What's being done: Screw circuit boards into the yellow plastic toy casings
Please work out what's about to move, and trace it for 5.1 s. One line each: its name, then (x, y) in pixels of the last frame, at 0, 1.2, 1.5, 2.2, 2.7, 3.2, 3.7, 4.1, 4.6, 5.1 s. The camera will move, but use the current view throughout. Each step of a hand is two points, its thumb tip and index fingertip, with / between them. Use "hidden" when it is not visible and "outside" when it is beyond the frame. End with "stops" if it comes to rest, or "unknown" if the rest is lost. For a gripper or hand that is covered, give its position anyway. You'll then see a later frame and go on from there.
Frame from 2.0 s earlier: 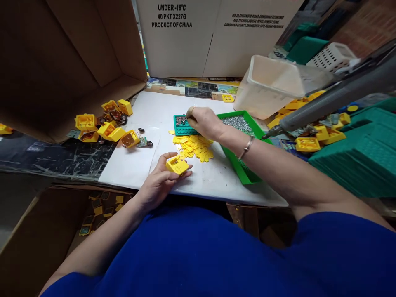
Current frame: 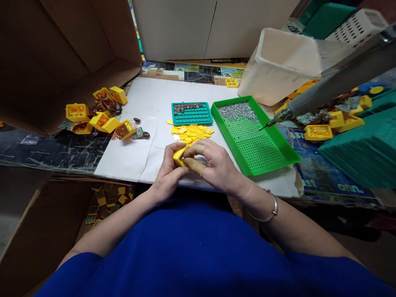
yellow plastic toy casing: (180, 157) (150, 164) (162, 162) (189, 166) (196, 161) (197, 169) (215, 165) (221, 158) (220, 159) (217, 157)
grey electric screwdriver: (340, 81) (340, 81) (340, 81) (340, 81) (340, 81) (340, 81) outside (369, 54) (341, 60) (346, 70)
small flat yellow cover: hidden (181, 147) (180, 150) (199, 161) (198, 159) (200, 167) hidden hidden hidden hidden
left hand: (188, 170)/(183, 148) (154, 158)/(156, 154) (167, 157)/(168, 152) (194, 161)/(196, 158) (201, 166)/(202, 153) (197, 177)/(208, 168) (232, 165)/(222, 162) (234, 154)/(227, 156) (233, 155)/(225, 157) (223, 156)/(219, 151)
right hand: (185, 160)/(184, 161) (179, 152)/(185, 153) (178, 152)/(183, 154) (200, 165)/(198, 167) (198, 162)/(202, 158) (192, 168)/(200, 165) (278, 92)/(278, 66) (306, 78)/(286, 90) (275, 88)/(260, 98) unknown

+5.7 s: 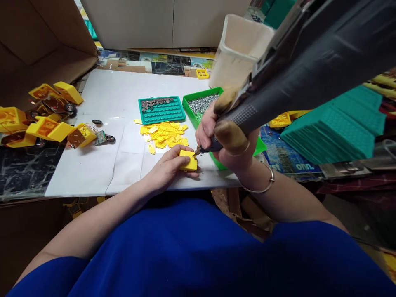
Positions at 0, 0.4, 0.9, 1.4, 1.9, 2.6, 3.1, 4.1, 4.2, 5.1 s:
yellow plastic toy casing: (82, 136) (82, 136) (82, 136) (82, 136) (125, 153) (132, 174) (152, 167) (152, 176) (152, 174) (156, 163)
grey electric screwdriver: (297, 83) (288, 83) (287, 108) stops
small circuit board with wired speaker: (101, 137) (101, 137) (101, 137) (105, 143) (130, 158) (146, 171) (154, 164) (156, 160) (153, 159) (155, 174)
left hand: (193, 158)/(192, 154) (197, 160)/(193, 154) (67, 190)/(76, 182) (53, 134)/(67, 126) (104, 166)/(130, 147) (136, 183)/(130, 175) (161, 184)/(152, 164) (156, 185)/(159, 166) (158, 181)/(156, 165) (159, 168)/(159, 156)
right hand: (238, 118)/(217, 124) (243, 127)/(214, 118) (169, 150)/(150, 137) (110, 143)/(106, 141) (150, 158)/(145, 156) (160, 164)/(160, 165) (159, 172)/(157, 170) (169, 168)/(145, 162) (170, 168)/(149, 162) (167, 182)/(158, 183)

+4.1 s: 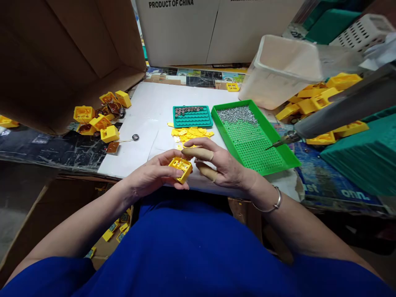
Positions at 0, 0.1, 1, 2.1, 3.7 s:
yellow plastic toy casing: (180, 169) (179, 167) (185, 158) (194, 161) (201, 165)
grey electric screwdriver: (346, 109) (346, 109) (346, 109) (346, 109) (380, 62)
small circuit board with wired speaker: (187, 153) (185, 153) (187, 164) (197, 163) (204, 164)
left hand: (187, 174)/(188, 160) (188, 172)/(185, 159) (190, 161)/(191, 151) (195, 162)/(202, 152) (203, 163)/(206, 156)
right hand: (197, 163)/(179, 154) (198, 163)/(182, 154) (195, 174)/(189, 172) (196, 159)/(192, 156) (371, 62)/(310, 75)

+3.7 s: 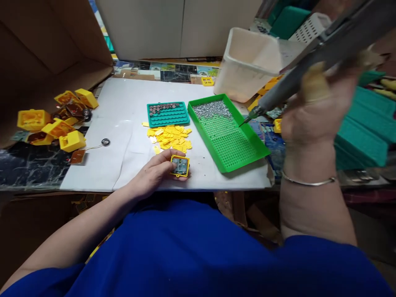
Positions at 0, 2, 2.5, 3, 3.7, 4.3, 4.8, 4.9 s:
yellow plastic toy casing: (180, 167) (197, 163) (197, 162) (163, 161) (155, 162) (155, 161) (159, 163) (158, 164)
grey electric screwdriver: (322, 58) hidden (312, 77) (321, 97) stops
small circuit board with wired speaker: (181, 167) (197, 163) (198, 162) (161, 157) hidden hidden hidden hidden
left hand: (180, 165)/(184, 157) (199, 162)/(203, 155) (199, 162)/(202, 154) (174, 162)/(169, 150) (158, 164)/(159, 152) (167, 169)/(156, 149) (162, 156)/(162, 153) (162, 158)/(162, 154)

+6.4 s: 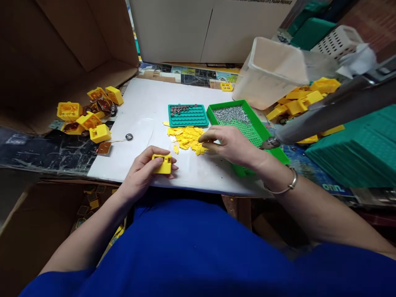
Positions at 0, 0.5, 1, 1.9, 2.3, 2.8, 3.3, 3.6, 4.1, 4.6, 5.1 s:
yellow plastic toy casing: (162, 164) (170, 163) (185, 162) (190, 167) (187, 162) (192, 160) (193, 161) (194, 165) (211, 164) (216, 161) (215, 161)
grey electric screwdriver: (337, 114) (337, 114) (337, 114) (337, 114) (337, 114) (337, 114) (337, 114) (337, 114) outside (349, 68) (342, 71)
small flat yellow cover: hidden (196, 144) (201, 155) (198, 163) (195, 158) (196, 158) (194, 158) (197, 163) hidden hidden hidden
left hand: (166, 159)/(168, 156) (176, 158)/(176, 154) (191, 158)/(190, 153) (196, 161)/(195, 160) (191, 156)/(192, 154) (199, 164)/(197, 153) (197, 165)/(197, 155) (195, 172)/(202, 163) (224, 158)/(217, 158) (228, 155)/(221, 158) (228, 155)/(219, 158)
right hand: (202, 143)/(199, 144) (199, 147)/(191, 147) (197, 159)/(197, 151) (196, 167)/(200, 165) (197, 163)/(194, 163) (197, 158)/(196, 153) (194, 160)/(197, 152) (189, 164)/(195, 160) (385, 107)/(365, 99) (282, 89)/(270, 101) (272, 94)/(261, 106)

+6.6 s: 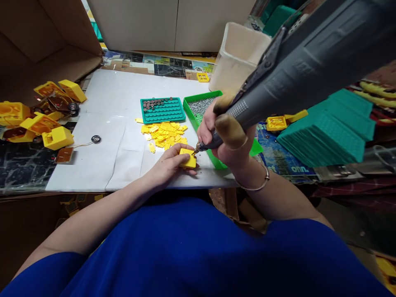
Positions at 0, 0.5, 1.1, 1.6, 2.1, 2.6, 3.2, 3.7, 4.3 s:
yellow plastic toy casing: (188, 158) (171, 159) hidden hidden hidden hidden hidden hidden hidden
yellow plastic toy casing: (58, 138) (58, 138) (60, 143) (83, 137) (149, 156) (140, 168) (162, 164) (162, 158) (156, 168)
small circuit board with wired speaker: (64, 154) (64, 154) (64, 154) (78, 163) (110, 162) (146, 160) (161, 161) (168, 147) (156, 155)
left hand: (193, 156)/(192, 152) (176, 153)/(175, 145) (52, 157)/(62, 152) (72, 155)/(71, 131) (133, 162)/(138, 157) (139, 183)/(137, 162) (167, 178)/(161, 159) (173, 169)/(162, 152) (159, 176)/(161, 156)

